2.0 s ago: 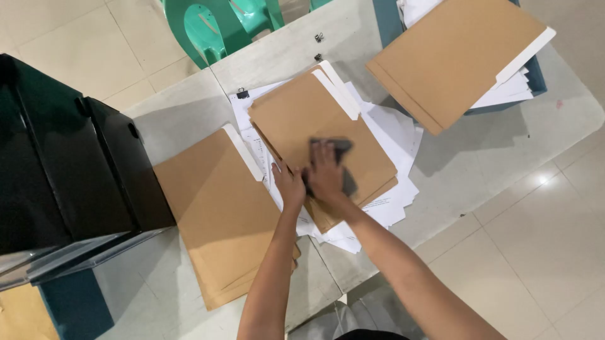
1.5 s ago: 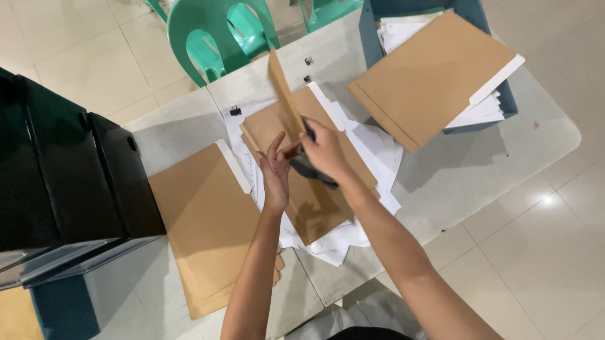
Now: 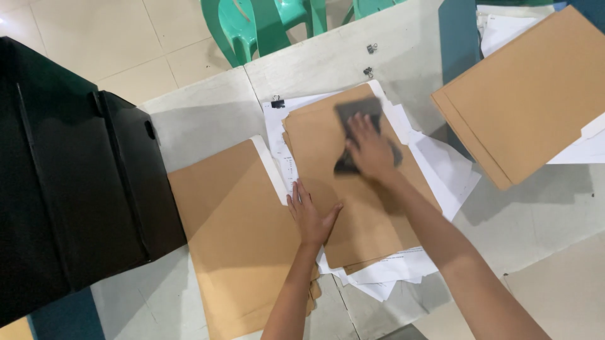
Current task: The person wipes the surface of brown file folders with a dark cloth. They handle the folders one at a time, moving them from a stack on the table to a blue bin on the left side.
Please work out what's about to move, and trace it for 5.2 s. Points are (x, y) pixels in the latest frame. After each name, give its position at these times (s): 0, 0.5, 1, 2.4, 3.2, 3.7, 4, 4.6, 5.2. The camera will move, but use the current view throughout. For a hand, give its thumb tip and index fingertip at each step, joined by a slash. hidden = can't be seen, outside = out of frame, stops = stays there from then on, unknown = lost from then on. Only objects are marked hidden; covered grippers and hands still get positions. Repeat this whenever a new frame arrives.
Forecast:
dark cloth: (364, 135) (311, 132) (391, 139) (417, 198) (406, 207) (413, 209) (428, 216) (328, 240) (255, 240)
brown file folder: (352, 184) (365, 180) (352, 174) (351, 172) (354, 180) (348, 177) (343, 177) (266, 201) (245, 219)
left hand: (341, 205)/(296, 181) (344, 205)/(301, 180) (338, 202)/(307, 178) (325, 199)/(304, 181) (394, 216)/(344, 200) (374, 207)/(322, 200) (355, 192)/(325, 190) (228, 248)/(221, 234) (240, 244)/(222, 230)
right hand: (348, 143)/(352, 119) (297, 145)/(292, 123) (375, 142)/(387, 119) (404, 197)/(415, 177) (403, 194)/(410, 180) (409, 193)/(410, 174) (412, 205)/(395, 190) (329, 228)/(318, 211) (244, 263)/(234, 240)

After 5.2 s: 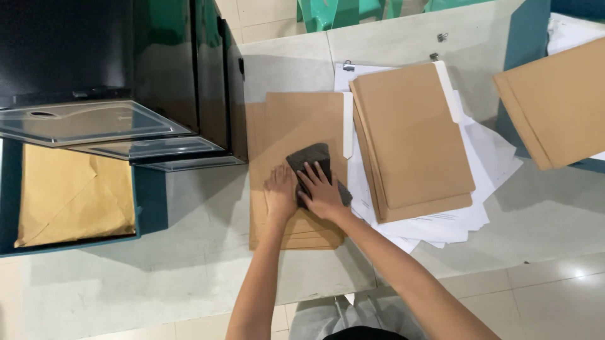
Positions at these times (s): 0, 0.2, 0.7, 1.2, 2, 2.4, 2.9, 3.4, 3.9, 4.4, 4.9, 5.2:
dark cloth: (316, 174) (319, 166) (424, 146) (441, 151) (440, 148) (440, 144) (408, 170) (434, 101) (397, 113) (380, 129) (396, 159) (412, 186)
brown file folder: (304, 162) (296, 162) (286, 169) stops
brown file folder: (413, 137) (413, 137) (413, 137) (413, 137) (400, 137) (401, 137) (397, 155) (396, 150) (400, 157) (401, 161) (398, 160) (396, 157)
left hand: (296, 183)/(286, 164) (309, 204)/(286, 170) (314, 168)/(306, 160) (394, 157)/(369, 146) (390, 147)/(372, 144) (391, 138)/(380, 140) (367, 158)/(354, 163) (371, 159)/(359, 165) (364, 163)/(353, 165) (356, 164)/(353, 165) (361, 163)/(352, 169) (362, 163)/(354, 168)
right hand: (301, 193)/(299, 170) (308, 178)/(304, 160) (420, 140)/(425, 122) (421, 156)/(428, 138) (422, 155)/(427, 136) (422, 154)/(428, 134) (396, 187)/(394, 162) (418, 105)/(427, 85) (380, 120)/(384, 100) (370, 145)/(363, 122) (375, 171)/(381, 146) (393, 198)/(400, 172)

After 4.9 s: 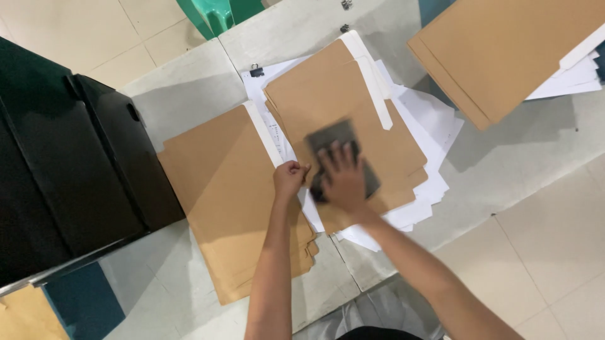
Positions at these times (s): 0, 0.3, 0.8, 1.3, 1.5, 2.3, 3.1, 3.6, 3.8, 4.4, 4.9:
dark cloth: (340, 161) (364, 184) (341, 133) (410, 112) (394, 114) (348, 78) (337, 90) (334, 179) (377, 157) (322, 130) (284, 165)
brown file folder: (348, 146) (346, 145) (345, 147) (333, 126) (334, 147) (337, 138) (342, 140) (338, 142) (337, 140) (283, 123) (239, 189)
left hand: (309, 166)/(302, 175) (309, 166)/(304, 174) (318, 161)/(313, 160) (316, 146)/(277, 129) (298, 161)/(294, 149) (310, 156)/(298, 148) (308, 160)/(300, 159) (298, 164)/(293, 153) (303, 159)/(287, 153) (300, 162)/(293, 127) (274, 191)/(265, 177)
right hand: (323, 179)/(321, 151) (348, 201)/(349, 173) (323, 131)/(338, 112) (381, 108)/(383, 75) (375, 118)/(386, 102) (333, 92)/(343, 64) (325, 102)/(337, 75) (330, 201)/(325, 174) (367, 170)/(372, 146) (300, 129)/(302, 110) (271, 174)/(286, 163)

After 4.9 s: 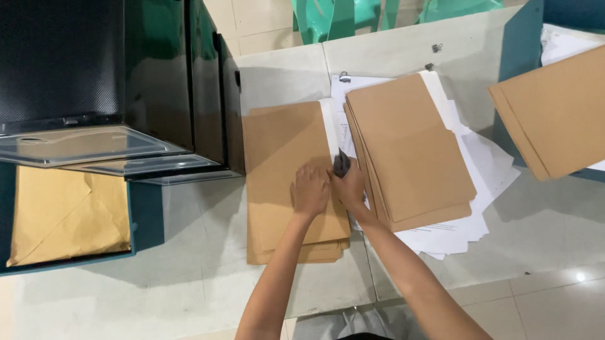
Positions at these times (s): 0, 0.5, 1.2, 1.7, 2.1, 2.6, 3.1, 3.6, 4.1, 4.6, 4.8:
dark cloth: (341, 164) (433, 136) (407, 169) (406, 102) (385, 111) (374, 128) (427, 142) (449, 176) (429, 201) (415, 141) (451, 136)
brown file folder: (295, 175) (284, 186) stops
brown file folder: (410, 146) (410, 146) (410, 146) (404, 144) (408, 146) (407, 149) (405, 148) (401, 149) (414, 159) (419, 162) (444, 152)
left hand: (327, 182)/(322, 170) (364, 169)/(350, 153) (378, 177)/(355, 142) (386, 177)/(356, 142) (384, 178)/(352, 143) (378, 177)/(349, 145) (383, 178)/(352, 147) (386, 177)/(359, 146) (372, 169)/(368, 153) (388, 178)/(389, 171) (433, 179)/(441, 153)
right hand: (328, 169)/(343, 164) (422, 144)/(447, 130) (387, 191)/(394, 159) (391, 111)/(394, 88) (374, 122)/(374, 102) (366, 146)/(362, 123) (407, 147)/(418, 127) (432, 178)/(449, 160) (413, 211)/(419, 188) (390, 155)/(407, 131) (445, 142)/(455, 118)

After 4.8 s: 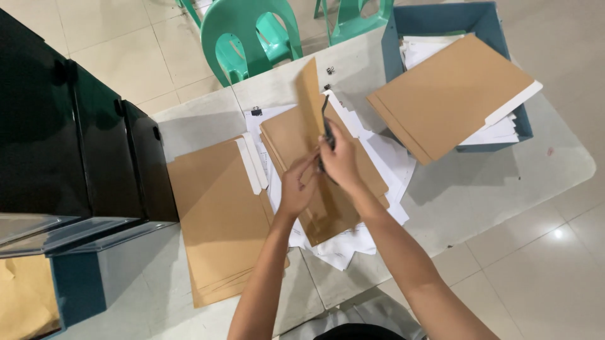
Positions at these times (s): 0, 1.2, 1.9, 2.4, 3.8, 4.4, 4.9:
dark cloth: (327, 134) (325, 111) (272, 133) (335, 140) (353, 176) (267, 192) (267, 210)
brown file folder: (318, 149) (313, 166) (318, 158) (313, 160) (289, 170) (245, 165) (229, 199)
left hand: (317, 174)/(317, 150) (294, 182)/(283, 183) (291, 180)/(279, 180) (291, 180)/(282, 181) (263, 192)/(249, 187) (224, 196)/(222, 183) (207, 223)/(190, 206)
right hand: (322, 140)/(326, 118) (316, 123)/(312, 111) (263, 140)/(254, 126) (325, 148)/(324, 131) (337, 154)/(329, 155) (264, 180)/(263, 173) (261, 202)/(267, 191)

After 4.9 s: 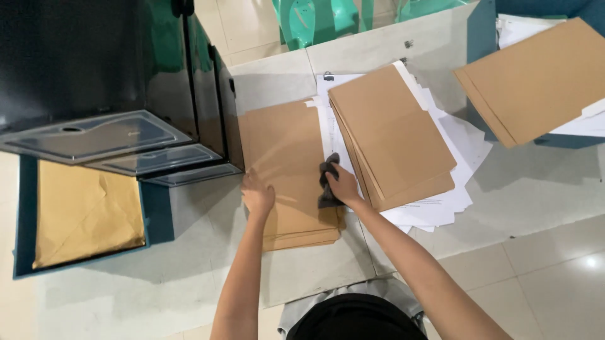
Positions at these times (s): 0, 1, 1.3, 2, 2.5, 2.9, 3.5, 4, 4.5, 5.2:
dark cloth: (330, 181) (437, 147) (401, 160) (414, 116) (398, 107) (350, 120) (385, 158) (411, 155) (402, 133) (375, 168)
brown file folder: (288, 168) (273, 186) stops
brown file folder: (393, 134) (367, 146) (371, 150) (365, 156) (367, 151) (373, 151) (372, 149) (370, 149) (365, 121) (369, 158)
left hand: (269, 186)/(255, 168) (372, 167)/(340, 146) (366, 174)/(341, 150) (365, 171)/(341, 146) (365, 167)/(339, 142) (361, 169)/(336, 143) (357, 165)/(340, 148) (359, 164)/(344, 153) (362, 121)/(383, 124) (347, 160)/(343, 152)
right hand: (326, 172)/(331, 163) (445, 134)/(446, 128) (394, 165)/(392, 149) (401, 119)/(407, 102) (384, 113)/(385, 95) (340, 129)/(335, 115) (375, 168)/(373, 151) (393, 154)/(405, 138) (399, 129)/(410, 106) (363, 178)/(360, 162)

